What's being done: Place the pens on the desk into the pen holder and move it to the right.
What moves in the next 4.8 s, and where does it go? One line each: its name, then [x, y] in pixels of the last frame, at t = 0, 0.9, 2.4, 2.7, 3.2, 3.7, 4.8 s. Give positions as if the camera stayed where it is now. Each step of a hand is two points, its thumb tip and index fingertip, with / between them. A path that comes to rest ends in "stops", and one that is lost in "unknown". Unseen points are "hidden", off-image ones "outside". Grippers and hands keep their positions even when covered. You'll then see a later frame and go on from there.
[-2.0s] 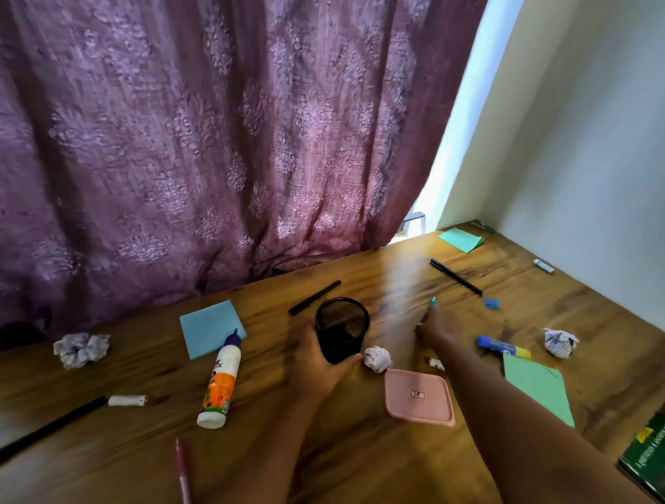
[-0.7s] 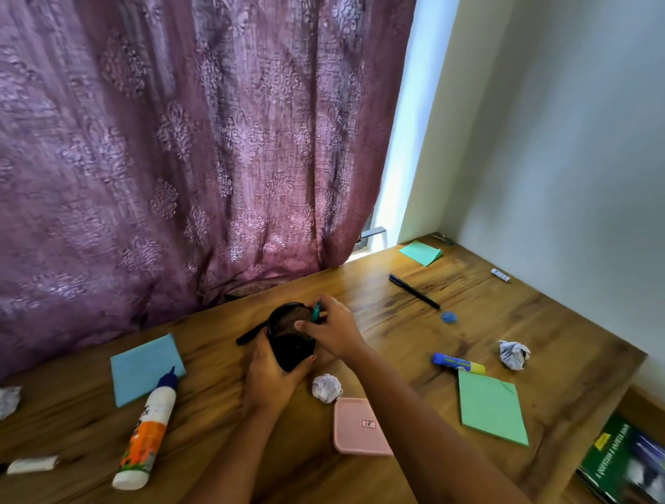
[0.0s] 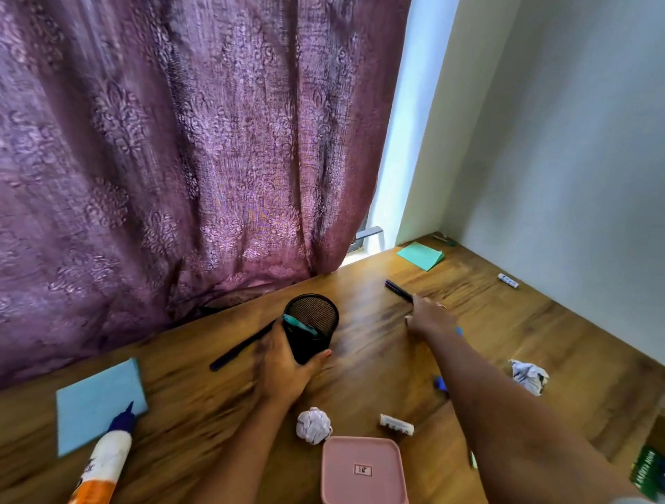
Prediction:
black mesh pen holder: [310, 327] [304, 333] outside outside outside outside hidden
teal pen: [299, 325] [298, 329] outside outside outside outside hidden
dark blue pen: [407, 296] [294, 306] outside outside hidden hidden hidden
left hand: [328, 350]/[280, 315] [330, 346]/[283, 315] outside outside outside outside unknown
right hand: [407, 312]/[415, 297] [306, 321]/[306, 307] outside outside outside outside unknown

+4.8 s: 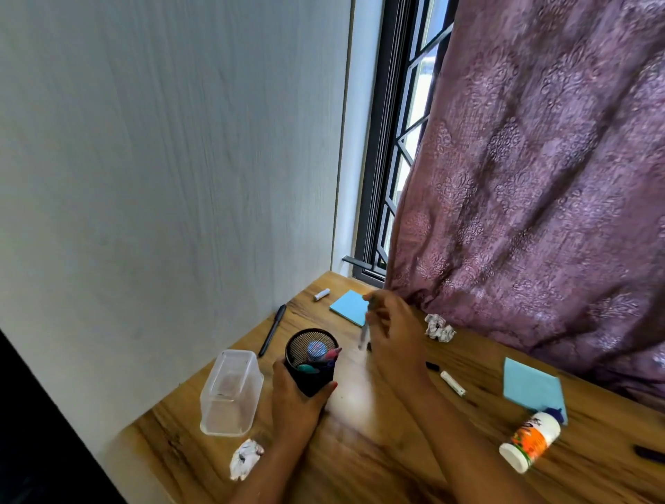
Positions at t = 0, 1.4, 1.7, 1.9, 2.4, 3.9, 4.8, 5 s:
black mesh pen holder: [312, 361] [289, 345] [289, 345] [291, 346] [296, 345] [328, 374] [600, 428] [617, 428]
teal pen: [306, 368] [288, 353] [289, 353] [289, 354] [295, 353] [325, 386] [587, 440] [604, 438]
pink pen: [330, 355] [305, 334] [305, 335] [306, 335] [313, 337] [349, 375] [655, 449] outside
slim grey pen: [366, 327] [294, 339] [294, 339] [296, 340] [304, 340] hidden hidden hidden
black pen with clip: [272, 330] [272, 330] [282, 325] [289, 321] [295, 325] hidden hidden hidden
long black pen: [430, 366] [430, 366] [430, 366] [430, 366] [430, 366] [350, 353] [638, 424] [654, 425]
black pen: [652, 454] [652, 454] [652, 454] [652, 454] [652, 454] [652, 454] [652, 454] outside
left hand: [337, 383]/[294, 353] [312, 351]/[266, 335] [311, 351]/[266, 336] [312, 353]/[264, 337] [316, 358]/[271, 336] [354, 394]/[311, 353] [640, 484]/[560, 390] [652, 482]/[581, 392]
right hand: [370, 310]/[364, 295] [297, 332]/[288, 318] [293, 333]/[290, 321] [307, 312]/[296, 304] [305, 309]/[291, 312] [345, 349]/[339, 341] outside/[643, 475] outside/[657, 441]

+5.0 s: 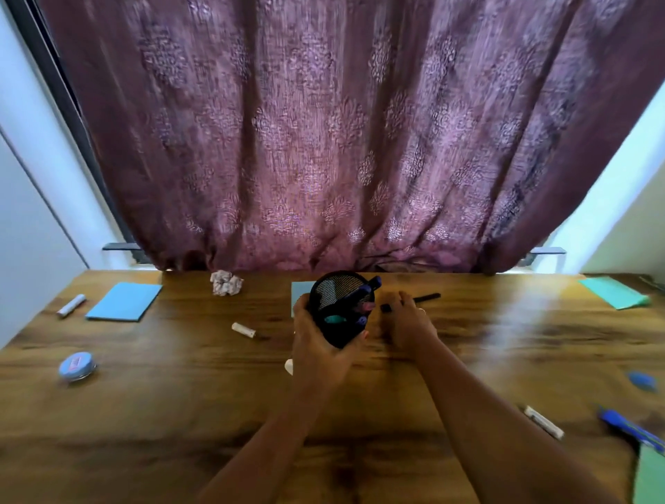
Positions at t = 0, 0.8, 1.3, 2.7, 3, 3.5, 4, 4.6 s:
black mesh pen holder: [341, 308] [338, 338] [435, 423] outside outside outside outside outside
teal pen: [335, 320] [335, 348] hidden outside outside outside outside outside
pink pen: [365, 308] [366, 338] hidden outside outside outside outside outside
long black pen: [357, 294] [359, 321] hidden outside outside outside outside outside
black pen: [412, 300] [374, 267] hidden hidden hidden hidden hidden hidden
small blue sharpener: [642, 380] [642, 380] [642, 380] [642, 380] [642, 380] [642, 380] [642, 380] outside
left hand: [365, 335]/[316, 292] [363, 372]/[312, 318] [491, 490]/[420, 388] outside outside outside outside outside
right hand: [400, 328]/[389, 296] [400, 251]/[398, 239] [464, 448]/[455, 411] unknown

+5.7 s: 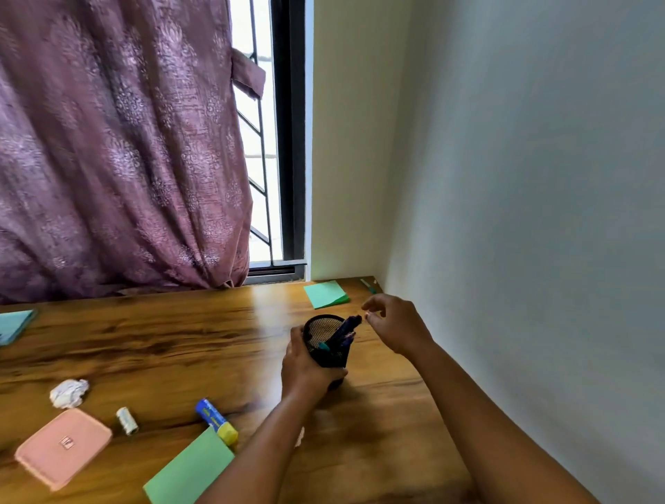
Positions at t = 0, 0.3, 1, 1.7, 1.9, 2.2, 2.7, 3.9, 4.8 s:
black mesh pen holder: [327, 348] [320, 343] [327, 325] [327, 325] [327, 330] [326, 333] [336, 346] [438, 420] [451, 462]
teal pen: [323, 346] [311, 341] [317, 322] [317, 321] [317, 326] [317, 330] [327, 343] [433, 431] hidden
pink pen: [346, 341] [336, 334] [339, 319] [339, 318] [340, 322] [339, 326] hidden hidden hidden
long black pen: [344, 329] [336, 325] [340, 306] [340, 305] [340, 311] [340, 314] [351, 330] [464, 415] [481, 450]
green pen: [370, 286] [370, 286] [370, 286] [355, 302] [353, 324] [349, 316] [340, 300] [429, 405] [445, 429]
left hand: [348, 369]/[308, 328] [339, 361]/[305, 323] [338, 345]/[315, 307] [339, 345]/[313, 307] [340, 349]/[313, 311] [340, 353]/[312, 315] [348, 369]/[318, 321] [432, 429]/[422, 394] [432, 497]/[406, 428]
right hand: [365, 313]/[361, 307] [373, 314]/[370, 308] [361, 309]/[369, 286] [359, 319]/[358, 311] [355, 331]/[355, 321] [350, 333]/[345, 329] [357, 297]/[350, 294] [425, 450]/[464, 409] outside/[476, 472]

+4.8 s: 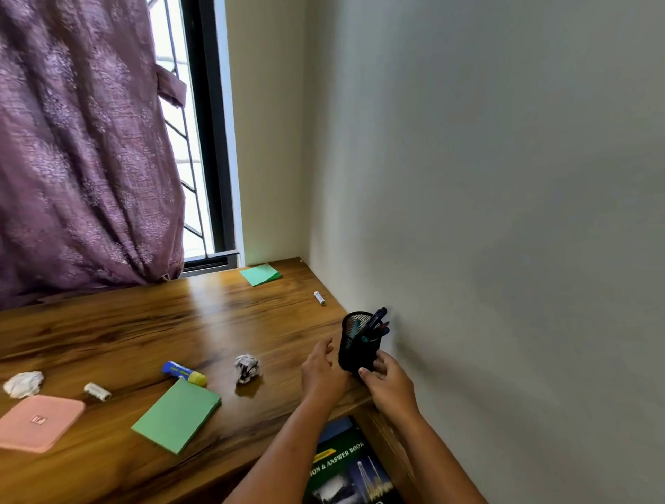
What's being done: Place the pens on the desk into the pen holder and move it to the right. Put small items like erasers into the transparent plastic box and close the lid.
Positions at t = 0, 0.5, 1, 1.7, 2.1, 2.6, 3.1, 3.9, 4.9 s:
long black pen: [372, 322] [376, 337] [376, 337] hidden hidden hidden hidden hidden hidden
left hand: [351, 366]/[331, 335] [241, 441]/[221, 410] outside unknown
right hand: [359, 368]/[375, 347] [293, 437]/[299, 408] outside unknown

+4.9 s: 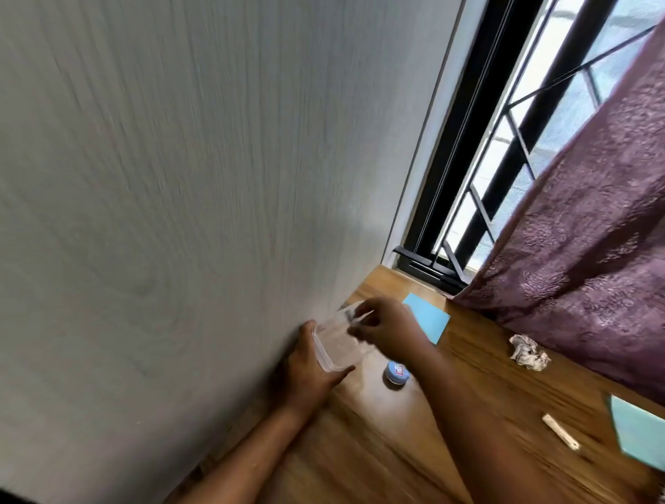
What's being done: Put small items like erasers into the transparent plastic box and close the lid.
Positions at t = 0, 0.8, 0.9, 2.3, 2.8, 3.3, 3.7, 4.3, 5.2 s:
transparent plastic box: [343, 338] [428, 340] [464, 356] outside outside outside outside outside hidden
white eraser: [361, 318] [397, 354] [426, 374] outside outside outside outside hidden hidden
white eraser: [561, 431] hidden hidden outside outside outside outside hidden hidden
left hand: [361, 366]/[318, 320] [436, 385]/[402, 324] [473, 403]/[437, 336] outside outside outside outside outside unknown
right hand: [348, 328]/[352, 316] [525, 345]/[522, 337] [550, 404]/[554, 395] outside outside outside outside outside unknown

